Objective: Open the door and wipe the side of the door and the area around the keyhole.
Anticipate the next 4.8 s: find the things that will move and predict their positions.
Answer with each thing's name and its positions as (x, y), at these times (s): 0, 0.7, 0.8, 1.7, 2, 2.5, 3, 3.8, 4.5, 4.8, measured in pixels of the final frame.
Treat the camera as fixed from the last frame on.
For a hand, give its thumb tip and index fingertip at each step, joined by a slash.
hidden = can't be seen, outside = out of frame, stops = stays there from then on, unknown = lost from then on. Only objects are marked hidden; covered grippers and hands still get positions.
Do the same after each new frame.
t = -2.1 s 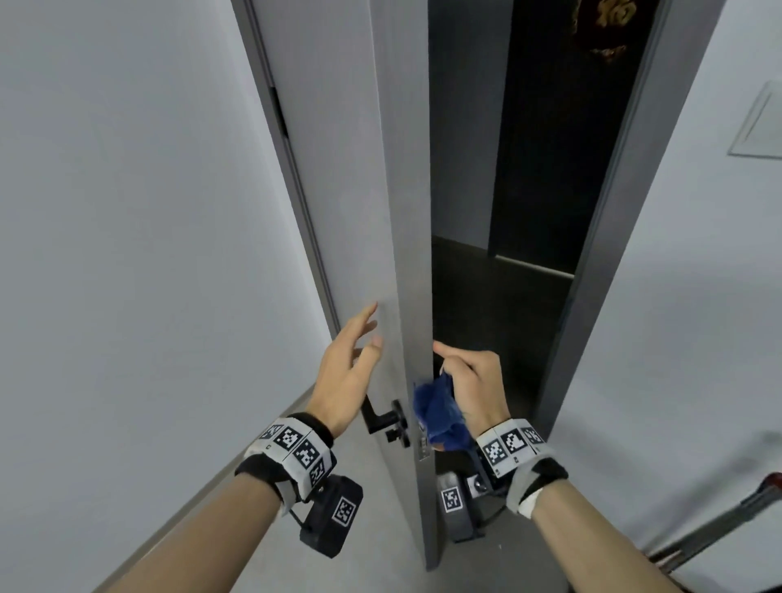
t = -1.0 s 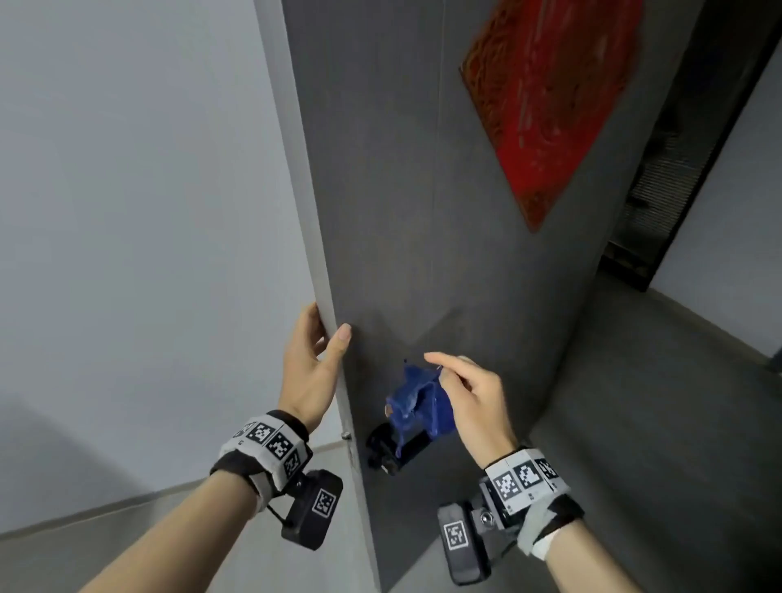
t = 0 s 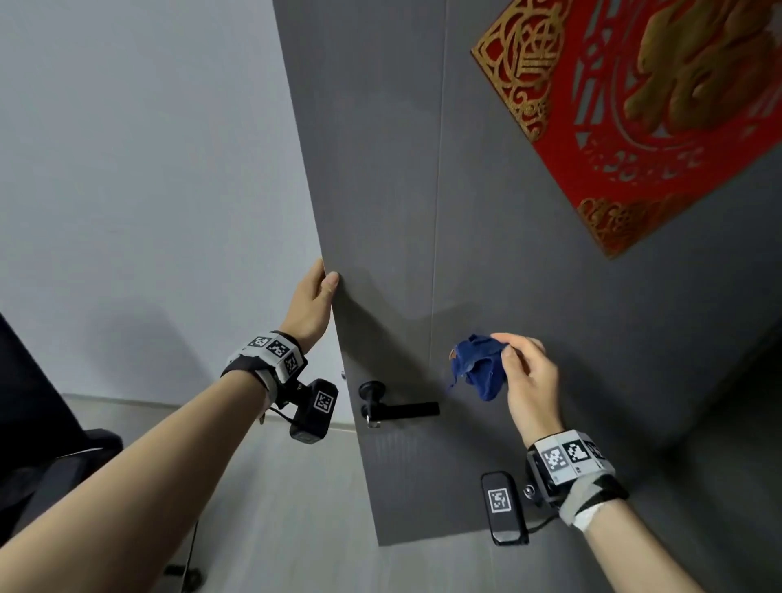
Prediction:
gray door: (501, 251) (494, 227) (496, 222) (486, 239) (487, 239) (483, 235) (484, 234) (440, 284) (503, 344) (498, 335)
blue cloth: (479, 364) (429, 354) (426, 324) (481, 276) (435, 350) (346, 335) (409, 279) (344, 416) (506, 474) (515, 403)
left hand: (334, 273)/(344, 257) (335, 278)/(346, 263) (334, 281)/(346, 266) (331, 276)/(348, 274) (330, 277)/(347, 274) (291, 259)/(337, 268) (301, 278)/(345, 282) (301, 304)/(341, 326) (364, 385)/(362, 374) (357, 366)/(356, 362)
right hand: (508, 352)/(493, 340) (461, 335)/(441, 331) (460, 307)/(440, 302) (488, 280)/(493, 262) (447, 351)/(443, 339) (365, 333)/(353, 325) (419, 278)/(419, 273) (364, 412)/(354, 408) (528, 475)/(531, 465) (535, 409)/(534, 392)

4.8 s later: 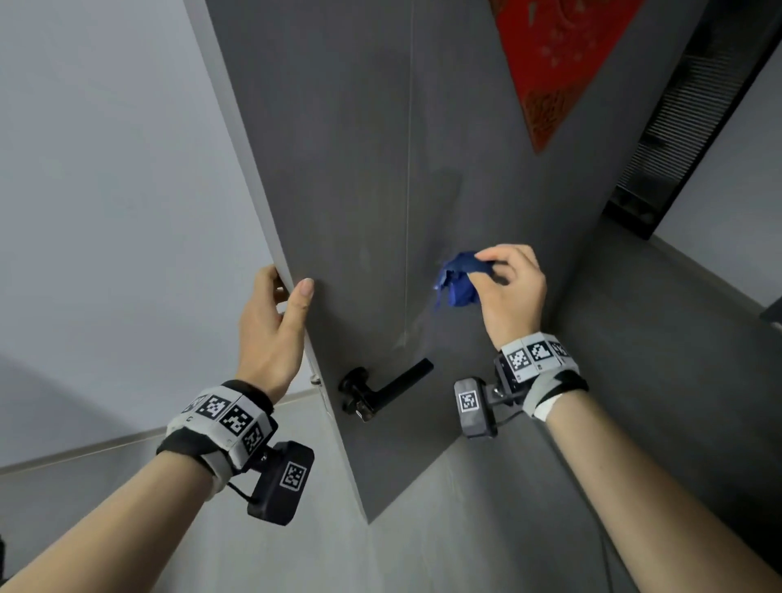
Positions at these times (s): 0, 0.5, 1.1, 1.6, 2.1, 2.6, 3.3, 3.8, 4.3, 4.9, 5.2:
gray door: (440, 208) (394, 219) (379, 224) (372, 235) (384, 244) (411, 292) (453, 270) (547, 268) (551, 287) (537, 299) (531, 318)
blue cloth: (461, 279) (374, 338) (374, 318) (378, 374) (394, 417) (392, 411) (475, 463) (497, 474) (533, 515) (547, 483) (511, 539)
left hand: (306, 280)/(302, 279) (293, 302)/(296, 305) (280, 289)/(285, 291) (283, 292)/(284, 293) (294, 303)/(289, 311) (327, 336)/(313, 345) (373, 380)/(353, 382) (496, 470)/(458, 432) (497, 473)/(456, 454) (491, 463)/(447, 453) (498, 472)/(450, 456)
right hand: (477, 279)/(476, 261) (380, 339)/(380, 335) (379, 314)/(384, 309) (386, 363)/(388, 358) (404, 414)/(404, 407) (400, 402)/(402, 390) (485, 465)/(487, 449) (501, 469)/(498, 452) (552, 508)/(540, 487) (576, 501)/(561, 481) (533, 538)/(532, 528)

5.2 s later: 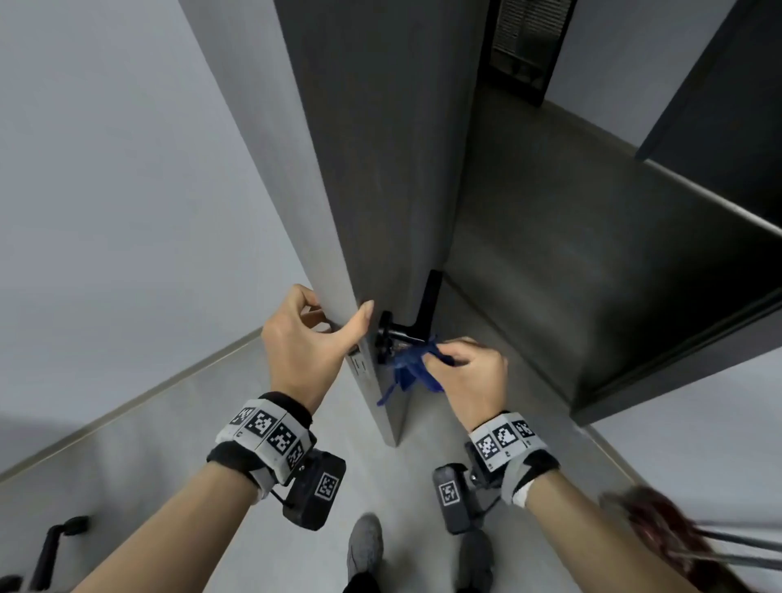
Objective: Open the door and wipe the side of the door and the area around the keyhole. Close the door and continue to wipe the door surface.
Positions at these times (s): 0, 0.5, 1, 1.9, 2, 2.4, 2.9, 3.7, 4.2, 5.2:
gray door: (367, 153) (410, 144) (574, 103) (698, 78) (709, 71) (738, 55) (730, 76) (684, 73) stops
blue cloth: (413, 367) (437, 372) (634, 323) outside outside outside outside outside (757, 190) (772, 220)
left hand: (368, 303)/(331, 308) (366, 308)/(388, 323) (520, 317)/(538, 318) (644, 303)/(678, 263) (654, 303)/(693, 258) (725, 271)/(742, 248) (764, 243)/(755, 243) (695, 162)/(742, 93) (683, 147)/(735, 108) (634, 182)/(662, 110)
right hand: (431, 359)/(428, 352) (435, 366)/(434, 371) (655, 327)/(665, 306) outside outside outside outside outside (775, 183)/(780, 175) (687, 228)/(749, 215)

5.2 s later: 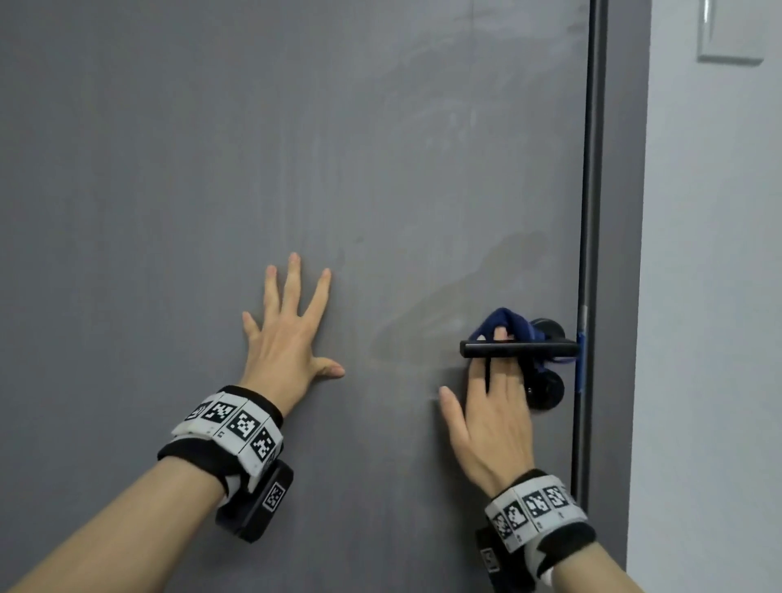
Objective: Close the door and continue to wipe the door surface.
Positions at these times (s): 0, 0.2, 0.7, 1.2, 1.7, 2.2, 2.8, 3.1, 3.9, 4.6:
blue cloth: (507, 330) (394, 327) (370, 336) (340, 399) (439, 395) (560, 437) (426, 479) (358, 449) (555, 512) (660, 564)
left hand: (343, 375)/(321, 271) (345, 375)/(311, 268) (332, 382)/(309, 272) (305, 436)/(302, 319) (340, 459)/(341, 342) (347, 483)/(343, 371) (309, 542)/(302, 440) (279, 510)/(272, 436) (345, 526)/(354, 469) (455, 540)/(467, 491)
right hand: (447, 390)/(482, 343) (369, 393)/(376, 339) (356, 402)/(352, 350) (317, 473)/(323, 415) (401, 465)/(412, 412) (506, 482)/(521, 430) (420, 542)/(412, 492) (358, 528)/(351, 481) (553, 549)/(545, 522) outside/(658, 558)

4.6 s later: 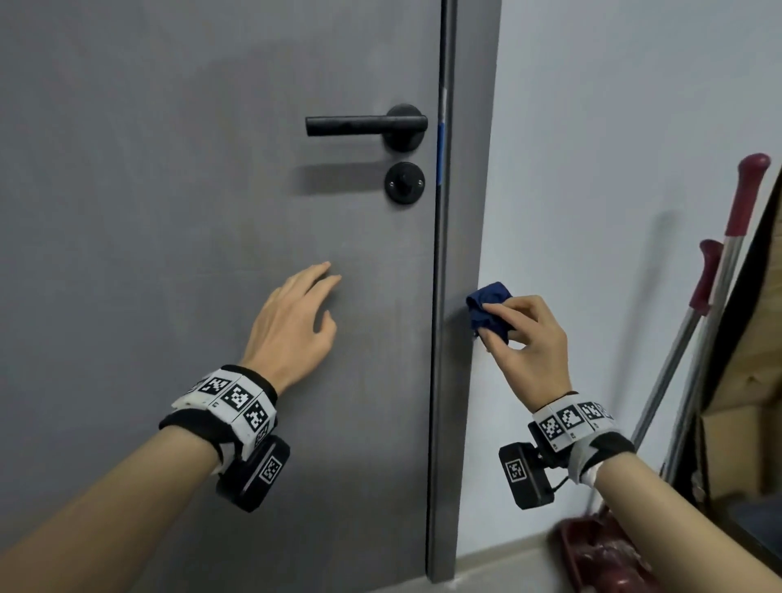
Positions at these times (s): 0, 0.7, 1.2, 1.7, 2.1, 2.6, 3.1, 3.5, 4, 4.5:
blue cloth: (489, 309) (507, 263) (428, 87) outside outside outside outside outside outside outside
left hand: (326, 318)/(337, 281) (414, 267)/(429, 275) (381, 57)/(352, 85) outside outside outside outside outside outside outside
right hand: (485, 332)/(487, 305) (531, 286)/(507, 249) (472, 131)/(427, 80) outside outside outside outside outside outside outside

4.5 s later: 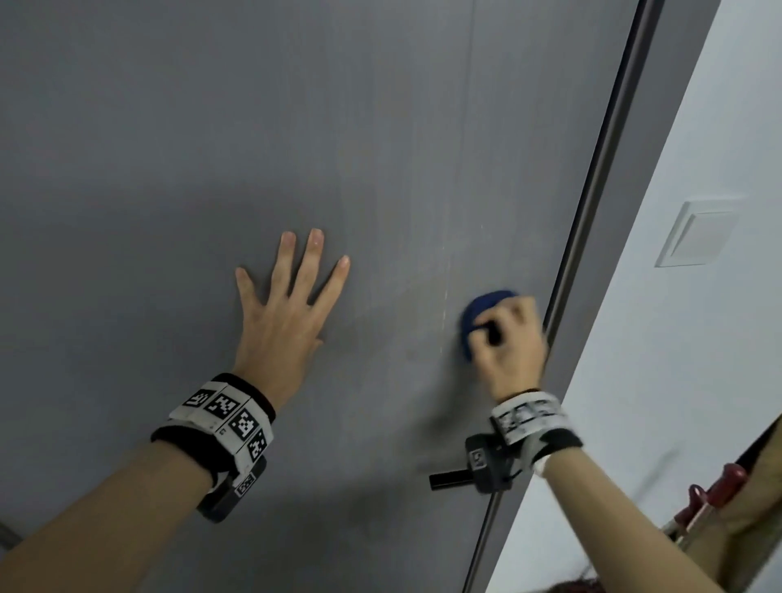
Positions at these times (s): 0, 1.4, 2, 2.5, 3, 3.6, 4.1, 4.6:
blue cloth: (485, 320) (505, 383) (511, 358) (354, 424) (338, 429) (349, 460) (420, 413) (431, 388)
left hand: (311, 345)/(335, 259) (327, 399)/(348, 330) (325, 397)/(343, 327) (288, 408)/(301, 337) (292, 412)/(309, 349) (298, 427)/(318, 370) (319, 415)/(338, 355) (326, 395)/(344, 326)
right hand: (485, 332)/(484, 322) (502, 391)/(505, 380) (517, 363)/(522, 352) (363, 426)/(354, 417) (344, 432)/(335, 427) (353, 463)/(352, 458) (420, 417)/(424, 413) (427, 394)/(427, 387)

